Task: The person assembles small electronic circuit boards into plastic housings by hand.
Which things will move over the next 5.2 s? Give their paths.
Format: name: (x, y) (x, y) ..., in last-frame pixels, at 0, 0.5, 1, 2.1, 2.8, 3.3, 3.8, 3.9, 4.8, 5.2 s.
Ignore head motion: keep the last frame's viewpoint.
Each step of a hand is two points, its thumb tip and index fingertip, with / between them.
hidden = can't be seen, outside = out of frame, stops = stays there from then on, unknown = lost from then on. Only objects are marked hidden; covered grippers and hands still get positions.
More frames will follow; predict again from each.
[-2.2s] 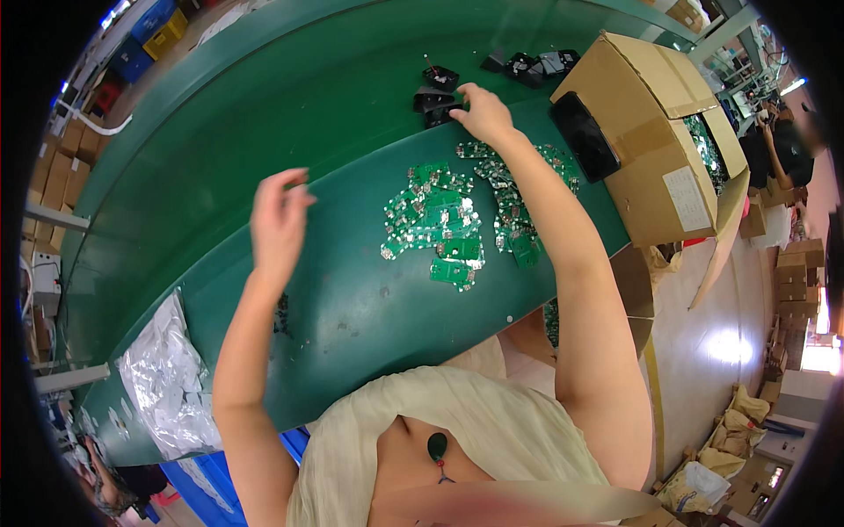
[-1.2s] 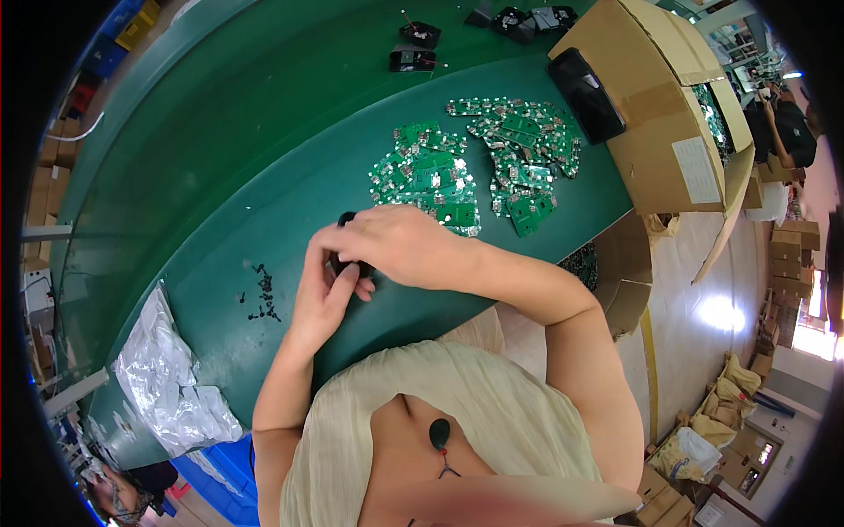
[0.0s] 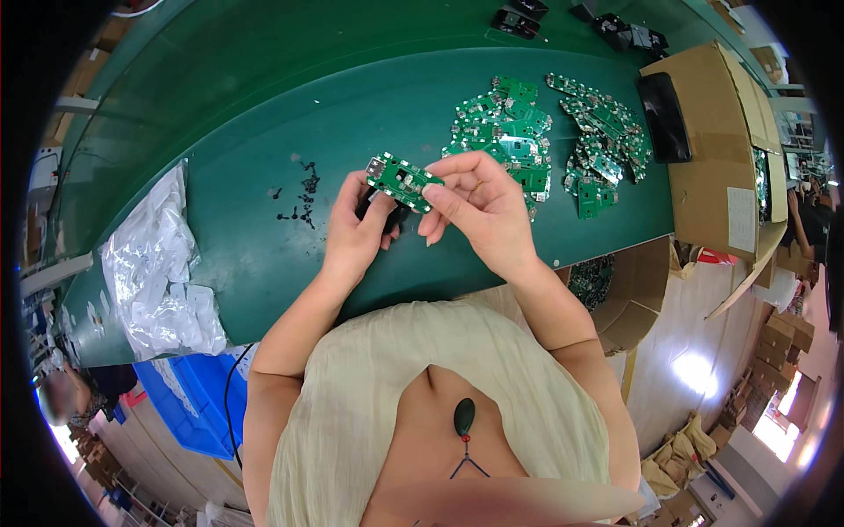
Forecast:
black plastic housing: (382, 211) (384, 216) (388, 219) (389, 243) (390, 286) (389, 283) (389, 277) (388, 275) (389, 255) (391, 266)
green circuit board: (404, 182) (405, 190) (409, 193) (407, 225) (410, 271) (408, 269) (408, 270) (406, 268) (402, 239) (407, 248)
left hand: (392, 187)/(390, 181) (392, 192)/(392, 184) (400, 199)/(398, 185) (409, 219)/(405, 213) (409, 270)/(409, 261) (409, 267)/(408, 258) (407, 264)/(410, 252) (406, 261)/(410, 249) (397, 235)/(398, 222) (403, 229)/(412, 230)
right hand: (434, 190)/(431, 168) (433, 196)/(430, 175) (433, 198)/(435, 183) (415, 204)/(415, 195) (447, 269)/(437, 262) (436, 268)/(427, 258) (433, 268)/(424, 259) (432, 268)/(423, 257) (431, 240)/(419, 226) (429, 243)/(419, 232)

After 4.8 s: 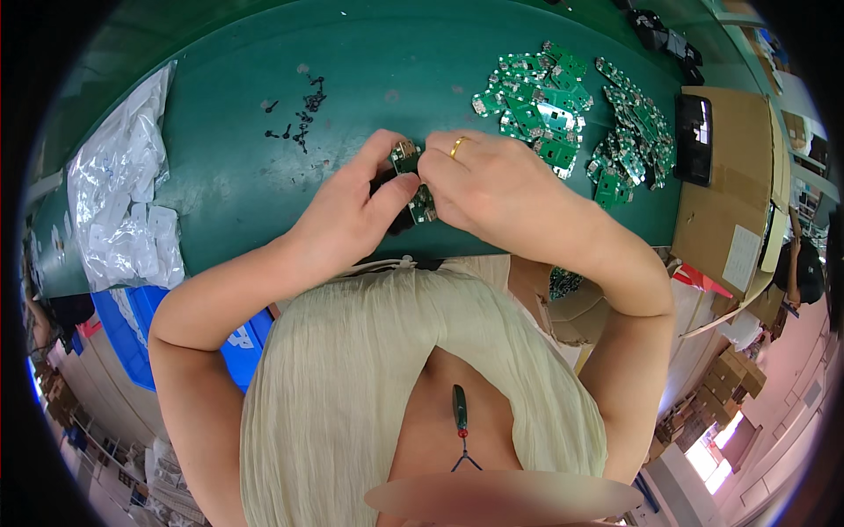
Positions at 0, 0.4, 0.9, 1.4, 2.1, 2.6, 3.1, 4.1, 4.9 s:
black plastic housing: (394, 198) (395, 211) (399, 226) (396, 229) (394, 230) (401, 193) (385, 169) (385, 146) (392, 146)
green circuit board: (414, 182) (420, 195) (426, 211) (417, 215) (414, 206) (410, 168) (410, 191) (404, 163) (399, 151)
left hand: (410, 176)/(412, 162) (421, 171)/(426, 175) (428, 180)/(433, 191) (417, 197)/(422, 198) (411, 191)/(425, 185) (404, 160)/(410, 142) (386, 151)/(404, 144) (383, 149)/(386, 108) (386, 153)/(394, 124)
right hand: (449, 190)/(440, 172) (449, 194)/(441, 179) (450, 197)/(443, 181) (440, 201)/(441, 194) (438, 197)/(441, 193) (426, 201)/(409, 127) (403, 226)/(390, 169) (418, 174)/(421, 160) (416, 166)/(406, 151)

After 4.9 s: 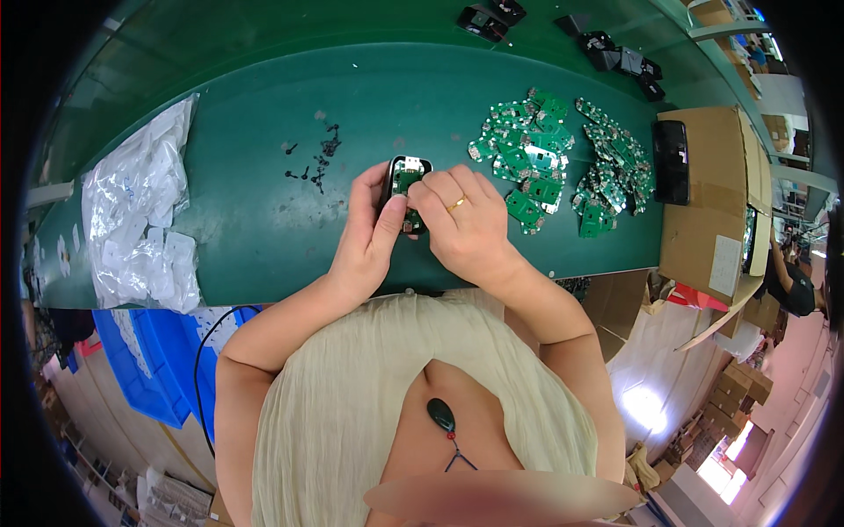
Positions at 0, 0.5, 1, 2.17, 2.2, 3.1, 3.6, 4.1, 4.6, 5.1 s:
black plastic housing: (404, 188) (400, 184) (391, 188) (277, 19) stops
black plastic housing: (483, 24) (483, 24) (483, 24) (416, 106) (413, 115) (426, 199) (431, 202) (428, 197) stops
green circuit board: (407, 192) (398, 188) (390, 191) (275, 14) stops
green circuit board: hidden hidden hidden hidden hidden (531, 126) (444, 152) (446, 152) (445, 150) (441, 158)
left hand: (397, 194)/(403, 169) (385, 187)/(391, 157) (390, 187)/(387, 154) (399, 155)/(404, 104) (392, 161)/(394, 115) (411, 180)/(415, 177) (421, 181)/(423, 181) (418, 178)/(421, 177) unknown
right hand: (423, 206)/(414, 193) (403, 206)/(415, 142) (399, 207)/(406, 147) (434, 141)/(423, 112) (429, 153)/(419, 122) (534, 140)/(545, 131) (470, 184)/(473, 160) (478, 182)/(472, 162) (471, 188)/(471, 161) (461, 200)/(457, 171)

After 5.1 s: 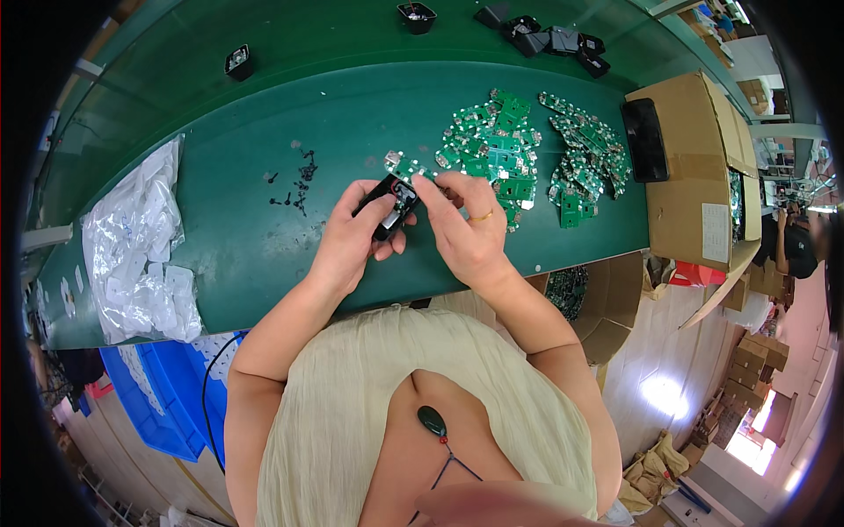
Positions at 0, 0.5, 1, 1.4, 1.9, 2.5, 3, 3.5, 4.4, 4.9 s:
black plastic housing: (388, 207) (392, 211) (388, 208) (380, 225) (376, 228) (357, 231) (358, 246) (361, 243) (365, 248) (355, 239)
green circuit board: (407, 169) (399, 181) (397, 194) (401, 217) (403, 219) (387, 224) (385, 244) (387, 241) (388, 243) (383, 229)
left hand: (388, 192)/(394, 192) (401, 189)/(399, 194) (392, 199)/(394, 184) (396, 214)/(395, 201) (399, 219)/(393, 203) (379, 217)/(378, 211) (381, 241)/(392, 221) (386, 234)/(392, 220) (382, 229)/(394, 222) (370, 220)/(384, 204)
right hand: (433, 207)/(422, 179) (435, 201)/(422, 181) (436, 229)/(415, 204) (417, 210)/(417, 187) (413, 191)/(411, 175) (399, 202)/(397, 194) (420, 244)/(410, 233) (422, 241)/(408, 234) (416, 250)/(401, 236) (411, 235)/(385, 197)

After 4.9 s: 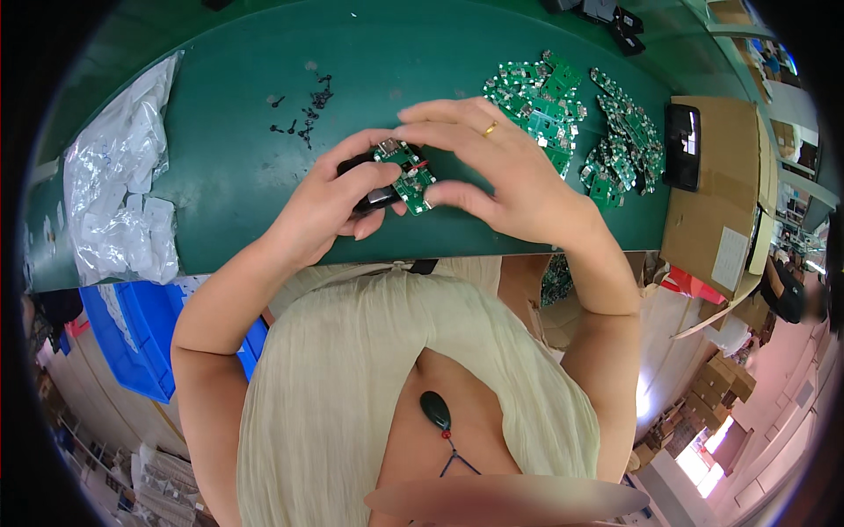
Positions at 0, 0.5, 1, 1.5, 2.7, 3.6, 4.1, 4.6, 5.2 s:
black plastic housing: (371, 182) (379, 171) (381, 136) (394, 136) (366, 89) outside stops
black plastic housing: outside outside outside outside outside outside (356, 30) (402, 103) (429, 194)
green circuit board: (407, 175) (429, 166) (389, 173) (410, 142) (370, 80) outside stops
pile of black plastic housings: (600, 13) (600, 13) (600, 13) (600, 13) (600, 13) (600, 13) (625, 24) (614, 24) (614, 24)
left hand: (391, 163)/(408, 146) (385, 133)/(408, 126) (393, 138)/(402, 105) (386, 136)/(397, 92) (365, 89)/(364, 54) outside (327, 69)/(348, 41) (384, 118)/(397, 106) (417, 188)/(443, 160)
right hand: (436, 187)/(415, 139) (432, 217)/(428, 105) (412, 185)/(404, 165) (421, 151)/(425, 137) (374, 113)/(385, 50) (335, 5)/outside (578, 15)/(585, 2) (518, 87)/(521, 65) (452, 152)/(444, 131)

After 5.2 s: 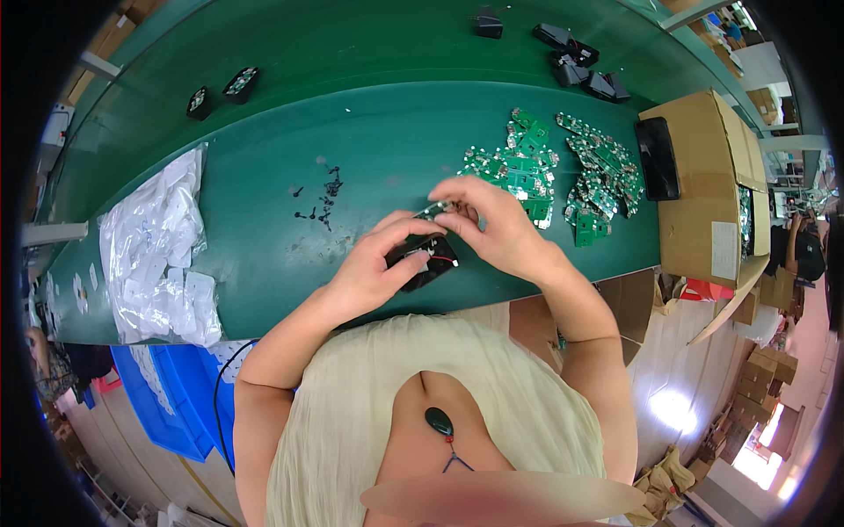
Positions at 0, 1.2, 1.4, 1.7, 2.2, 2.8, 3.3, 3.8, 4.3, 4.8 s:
black plastic housing: (422, 260) (380, 225) (379, 227) (390, 231) (378, 236) (367, 240) (364, 248) (364, 251) (370, 257) (376, 256)
green circuit board: (434, 211) (398, 193) (397, 201) (403, 214) (401, 219) (396, 225) (398, 233) (404, 242) stops
left hand: (420, 255)/(438, 230) (384, 203)/(384, 183) (386, 205)/(386, 184) (399, 219)/(400, 193) (399, 219)/(397, 205) (393, 225)/(393, 213) (395, 237)/(400, 210) (400, 239)/(402, 221) (401, 249)/(406, 233) (404, 248)/(407, 231)
right hand: (444, 221)/(434, 205) (418, 189)/(415, 176) (415, 197)/(414, 188) (420, 211)/(417, 198) (410, 203)/(405, 195) (404, 207)/(406, 201) (427, 227)/(416, 218) (403, 210)/(397, 208) (433, 244)/(423, 230) (437, 252)/(420, 239)

